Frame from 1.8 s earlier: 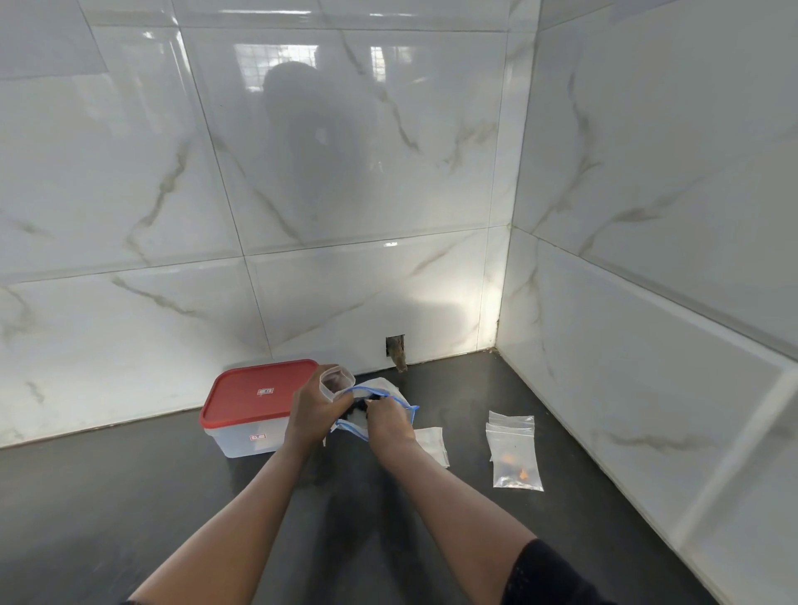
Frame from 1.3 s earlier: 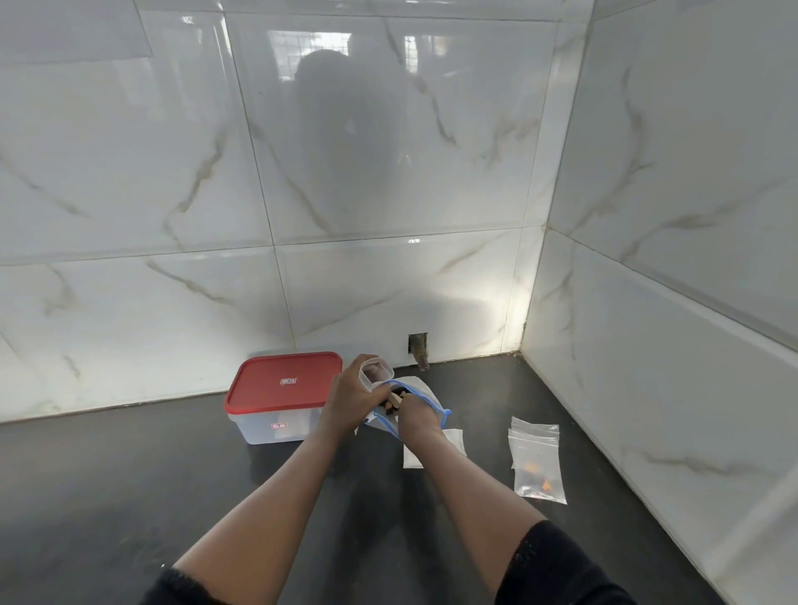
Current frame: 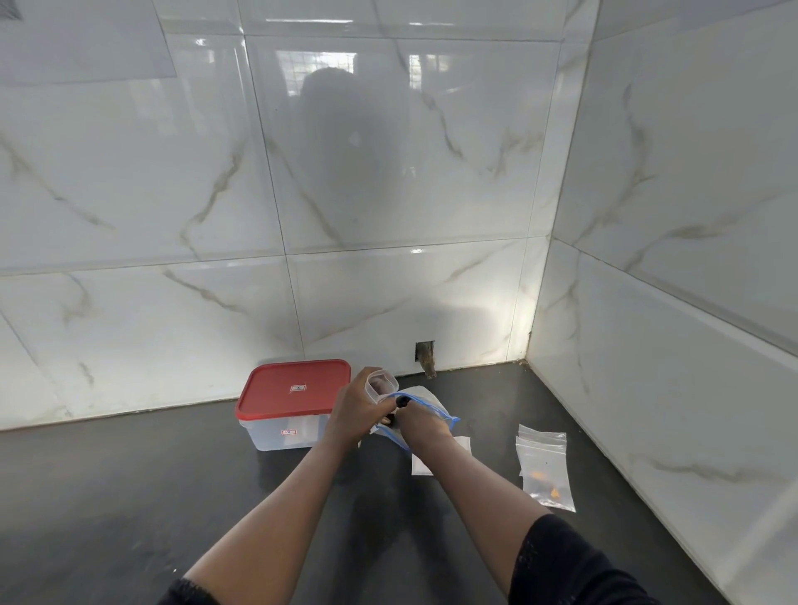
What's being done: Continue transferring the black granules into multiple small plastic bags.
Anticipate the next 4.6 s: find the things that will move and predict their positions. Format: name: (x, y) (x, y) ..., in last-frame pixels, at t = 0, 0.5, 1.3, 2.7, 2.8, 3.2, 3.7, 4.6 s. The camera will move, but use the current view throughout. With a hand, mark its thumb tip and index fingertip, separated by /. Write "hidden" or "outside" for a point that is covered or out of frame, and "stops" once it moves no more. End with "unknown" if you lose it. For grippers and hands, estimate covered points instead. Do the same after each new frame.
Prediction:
small clear plastic container: (380, 385) (383, 387) (366, 391) (373, 395) (375, 393) (387, 383) (400, 381) (400, 387)
large clear bag with blue zipper: (416, 410) (421, 414) (403, 418) (410, 424) (410, 423) (415, 415) (436, 415) (436, 415)
wooden spoon: (396, 418) (399, 421) (379, 431) (390, 431) (391, 431) (416, 422) (463, 408) (424, 371)
left hand: (401, 397)/(389, 377) (403, 400)/(392, 380) (384, 410)/(379, 387) (390, 410)/(384, 390) (393, 409)/(386, 388) (410, 395)/(392, 372) (421, 398)/(398, 367) (421, 401)/(397, 373)
right hand: (402, 428)/(404, 419) (412, 422)/(415, 416) (387, 422)/(387, 421) unknown

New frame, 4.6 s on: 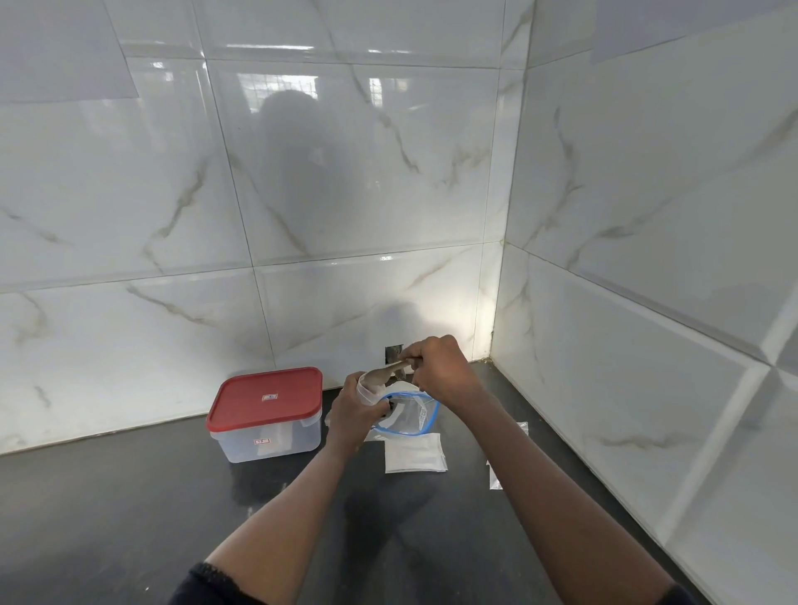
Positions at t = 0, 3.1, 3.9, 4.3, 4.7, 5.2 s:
wooden spoon: (391, 369) hidden hidden (375, 413) (380, 407) (397, 415)
left hand: (390, 400)/(367, 375) (389, 394)/(372, 373) (382, 395)/(371, 371) (379, 392)/(367, 370) (378, 391)/(364, 371) (401, 393)/(385, 375)

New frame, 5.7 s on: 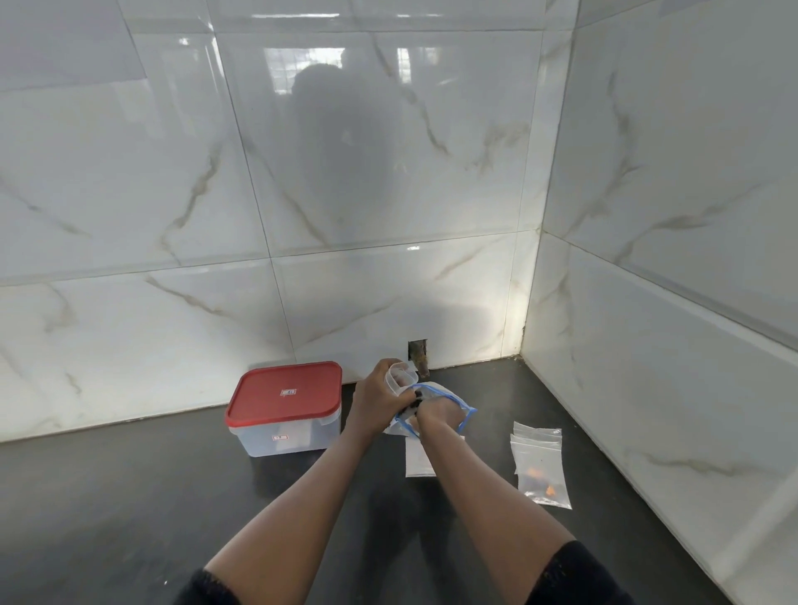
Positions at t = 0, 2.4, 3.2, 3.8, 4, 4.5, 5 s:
small clear plastic container: (400, 377) (397, 375) (381, 369) (389, 376) (388, 377) (382, 379) (375, 382)
large clear bag with blue zipper: (431, 408) (431, 399) (418, 395) (424, 402) (421, 401) (422, 403) (415, 403)
wooden spoon: hidden hidden (429, 391) (424, 358) (413, 364) (432, 372) (394, 412)
left hand: (420, 391)/(405, 367) (415, 384)/(398, 363) (400, 378)/(381, 359) (412, 390)/(385, 366) (411, 391)/(384, 366) (406, 387)/(384, 367) (392, 393)/(379, 372)
right hand: (437, 404)/(429, 400) (419, 391)/(417, 391) (458, 390)/(452, 386) (467, 355)/(451, 358) (446, 356)/(430, 354) (469, 353)/(456, 349) (415, 405)/(410, 401)

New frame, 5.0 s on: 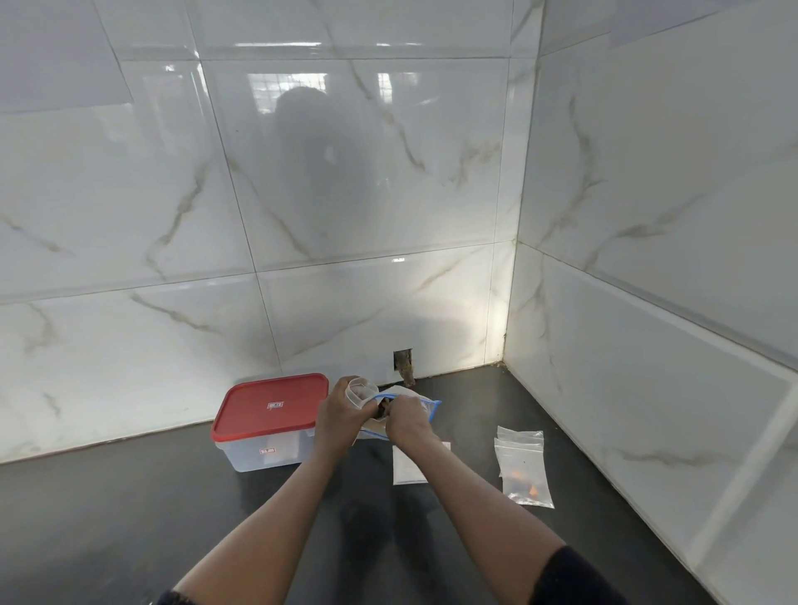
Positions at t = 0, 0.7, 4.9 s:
wooden spoon: (380, 420) (381, 423) (365, 416)
right hand: (400, 413)/(396, 410) (402, 403)/(390, 403) (378, 404)/(385, 406)

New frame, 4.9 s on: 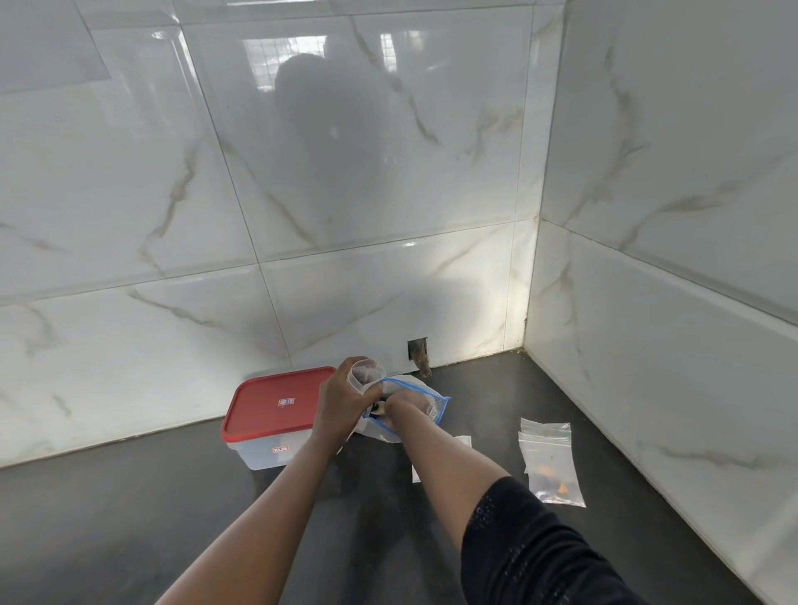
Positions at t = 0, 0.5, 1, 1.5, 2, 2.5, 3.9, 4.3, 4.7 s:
small clear plastic container: (365, 375) (364, 380) (372, 378) (373, 371) (372, 362) (372, 359) (363, 393) (357, 409) (362, 412)
large clear bag with blue zipper: (404, 403) (400, 404) (408, 403) (405, 401) (404, 400) (403, 401) (403, 418) (398, 413) (411, 424)
wooden spoon: (380, 410) (384, 409) (387, 409) (390, 407) (409, 401) (437, 380) hidden (390, 406) (400, 426)
left hand: (383, 386)/(374, 362) (386, 388)/(372, 365) (393, 386)/(379, 364) (388, 381)/(378, 358) (391, 375)/(378, 352) (393, 375)/(378, 350) (379, 401)/(367, 379) (372, 426)/(353, 393) (373, 425)/(360, 403)

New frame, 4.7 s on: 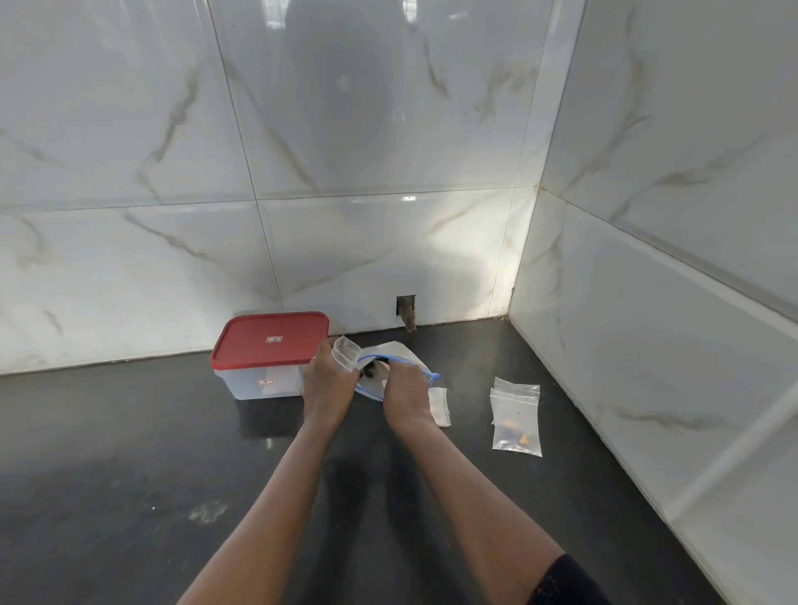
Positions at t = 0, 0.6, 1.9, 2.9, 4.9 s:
small clear plastic container: (345, 353) (328, 347) (337, 357) (344, 367) (350, 360)
large clear bag with blue zipper: (390, 368) (380, 363) (390, 364) (394, 381) (403, 379)
wooden spoon: (380, 371) (359, 363) hidden hidden hidden
left hand: (355, 366)/(344, 345) (342, 357)/(326, 341) (352, 362)/(331, 353) stops
right hand: (402, 381)/(393, 373) (378, 371)/(376, 367) (372, 376)/(372, 384) (394, 387)/(394, 384) (379, 370)/(380, 365)

